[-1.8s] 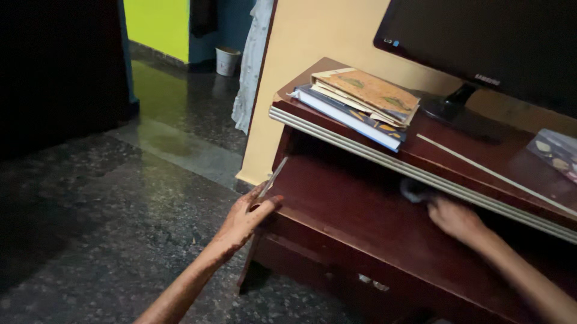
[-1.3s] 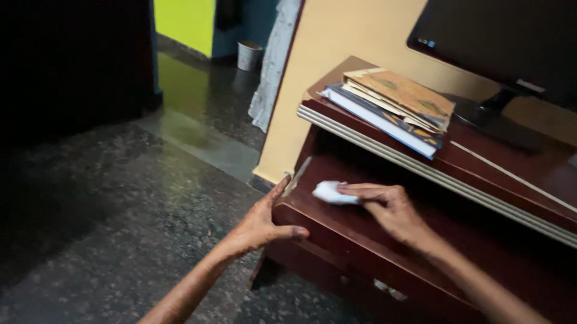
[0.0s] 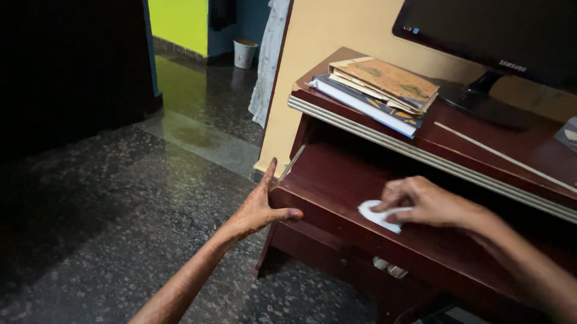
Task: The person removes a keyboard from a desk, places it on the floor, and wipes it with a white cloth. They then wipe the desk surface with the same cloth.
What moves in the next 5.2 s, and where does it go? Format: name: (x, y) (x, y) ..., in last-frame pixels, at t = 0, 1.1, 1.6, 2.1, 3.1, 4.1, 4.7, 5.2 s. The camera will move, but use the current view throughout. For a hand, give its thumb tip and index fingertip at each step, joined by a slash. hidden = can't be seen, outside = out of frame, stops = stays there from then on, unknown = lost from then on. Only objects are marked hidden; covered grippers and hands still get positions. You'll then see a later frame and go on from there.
white cloth: (380, 215) (350, 184) (408, 196) (374, 159) hidden hidden (341, 164) outside
left hand: (300, 217)/(269, 159) (302, 216)/(271, 157) (301, 216)/(272, 155) (301, 216)/(274, 155) (303, 214)/(272, 151) (288, 218)/(262, 160) (284, 215)/(259, 161) (287, 213)/(261, 162)
right hand: (376, 215)/(373, 209) (369, 191)/(361, 177) (418, 205)/(413, 195) (392, 161)/(378, 154) (359, 115)/(343, 113) (466, 199)/(450, 189) (337, 174)/(336, 163) outside

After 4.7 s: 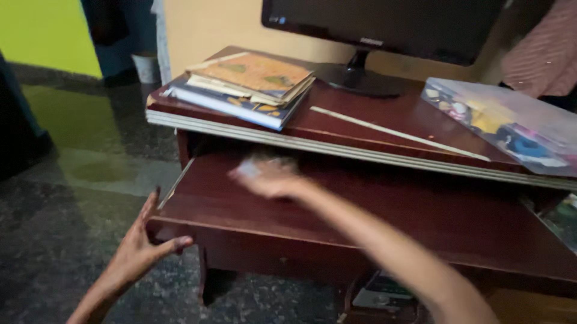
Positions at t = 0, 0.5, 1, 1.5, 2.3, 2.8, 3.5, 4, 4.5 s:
white cloth: (250, 168) (492, 202) (216, 190) (498, 231) (467, 242) (288, 212) (237, 196) (266, 235) (495, 269)
right hand: (246, 180)/(247, 168) (461, 208)/(464, 203) (213, 212)/(211, 185) (484, 252)/(484, 234) (481, 254)/(473, 243) (298, 220)/(292, 207) (241, 195)/(240, 187) (288, 243)/(269, 225) (527, 299)/(508, 266)

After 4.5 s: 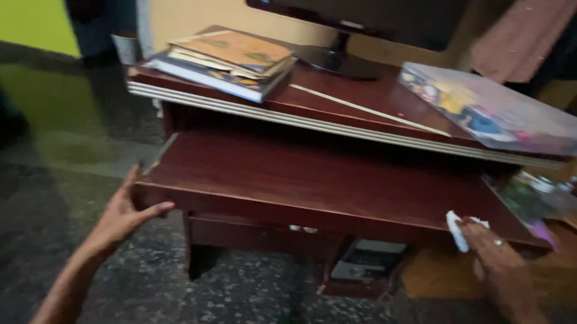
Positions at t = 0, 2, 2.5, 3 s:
white cloth: (459, 230) hidden hidden (508, 221)
right hand: (485, 254)/(469, 227) (431, 166)/(437, 163) (422, 166)/(426, 155) (526, 234)/(509, 220)

